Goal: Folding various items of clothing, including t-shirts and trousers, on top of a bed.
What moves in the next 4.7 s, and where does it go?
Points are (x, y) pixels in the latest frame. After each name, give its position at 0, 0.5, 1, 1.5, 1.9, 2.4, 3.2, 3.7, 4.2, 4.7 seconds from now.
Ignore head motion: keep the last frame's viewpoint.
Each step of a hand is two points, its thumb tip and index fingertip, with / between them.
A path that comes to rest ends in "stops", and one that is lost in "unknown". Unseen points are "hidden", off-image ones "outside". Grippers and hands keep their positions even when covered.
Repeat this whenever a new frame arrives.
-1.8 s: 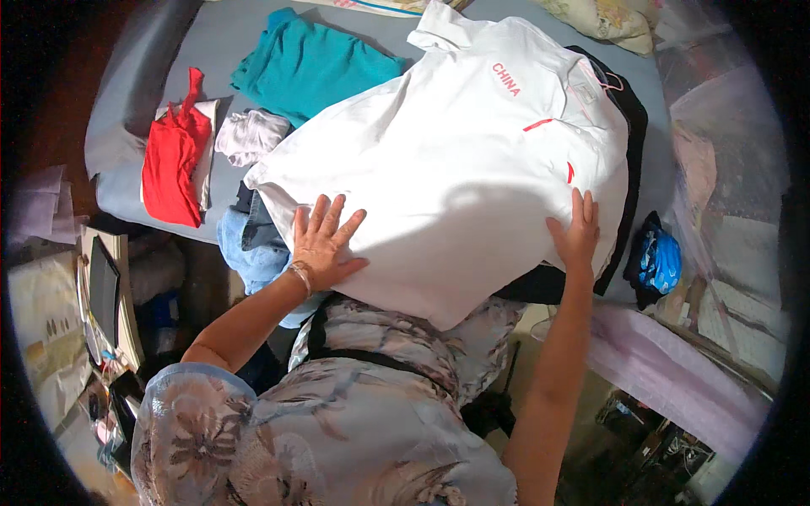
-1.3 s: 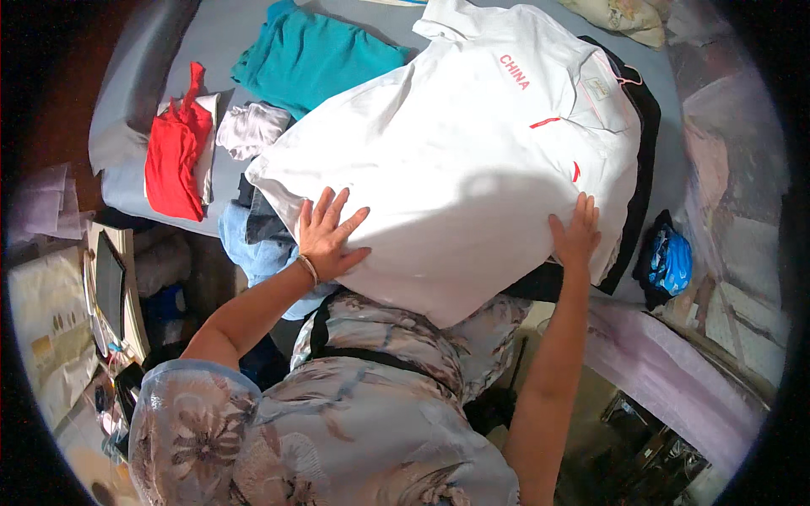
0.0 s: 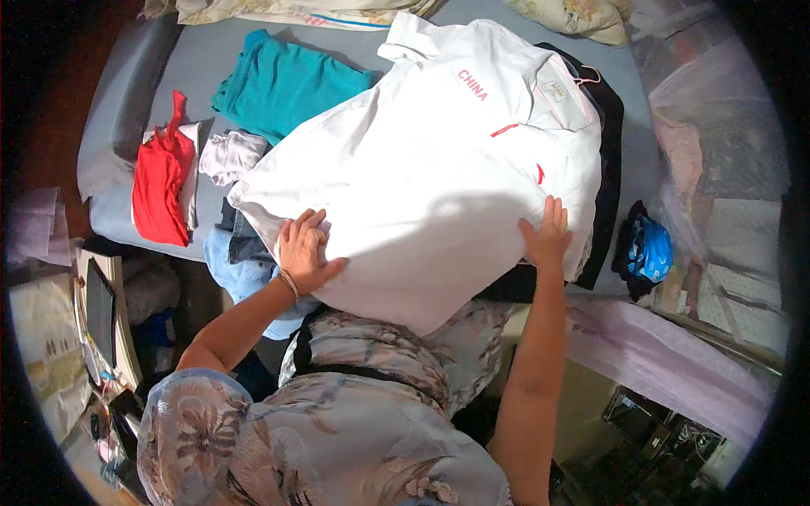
white CHINA polo shirt on a hanger: (430, 175) (433, 171) (435, 172) (442, 168) (447, 160) (442, 153) (661, 144) (657, 155) (623, 149) (633, 164)
left hand: (340, 259)/(324, 234) (280, 143)/(275, 143) (278, 138)/(273, 140) (376, 223)/(377, 182) (400, 259)/(409, 225) (403, 260)/(412, 225) (400, 286)/(431, 268) (402, 282)/(428, 258) stops

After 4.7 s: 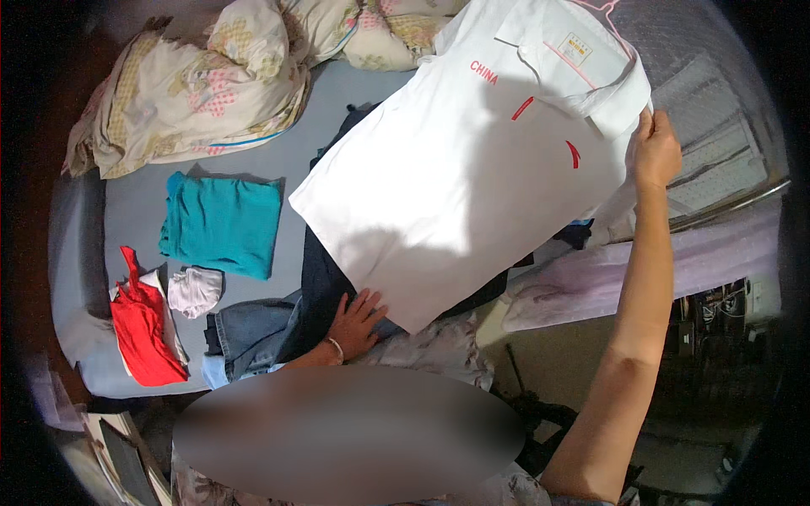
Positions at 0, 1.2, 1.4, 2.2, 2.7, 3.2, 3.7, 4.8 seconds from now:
white CHINA polo shirt on a hanger: (478, 164) (506, 205) (503, 203) (552, 185) (548, 195) stops
navy trousers: (319, 278) (353, 185) (351, 181) (373, 184) (345, 245) (394, 211) (421, 171) (421, 171)
green and white striped shorts: hidden (502, 217) (502, 217) (502, 217) (502, 217) (467, 271) (474, 260) (428, 244)
left hand: (376, 335)/(385, 308) (316, 293)/(290, 265) (312, 286)/(288, 261) (247, 287)/(251, 300) (251, 311)/(242, 294) (402, 172)/(410, 156) (365, 292)/(360, 242) (384, 336)/(393, 316)
right hand: (644, 111)/(650, 128) (405, 300)/(421, 274) (425, 288)/(440, 267) (604, 215)/(599, 206) (459, 270)/(475, 242) (452, 313)/(471, 283) (474, 283)/(479, 273) (436, 288)/(441, 279)

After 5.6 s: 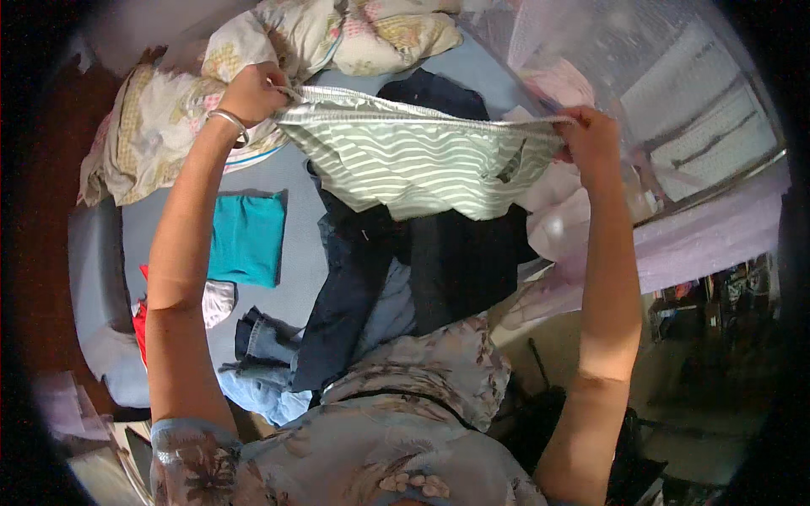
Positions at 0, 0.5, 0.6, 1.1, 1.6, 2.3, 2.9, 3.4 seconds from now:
green and white striped shorts: (418, 158) (485, 180) (481, 189) (445, 157) (454, 121) (421, 264) (384, 250) (354, 264)
left hand: (287, 98)/(278, 86) (443, 208)/(444, 193) (420, 192)/(424, 187) (282, 58)/(304, 37) (259, 71)/(275, 47) (328, 319)/(325, 287) (336, 323)/(347, 297) (317, 299)/(316, 282)
right hand: (562, 128)/(555, 122) (533, 101)/(521, 90) (548, 127)/(539, 112) (599, 174)/(599, 157) (660, 204)/(663, 191) (507, 308)/(510, 291) (378, 319)/(370, 296) (415, 309)/(414, 300)

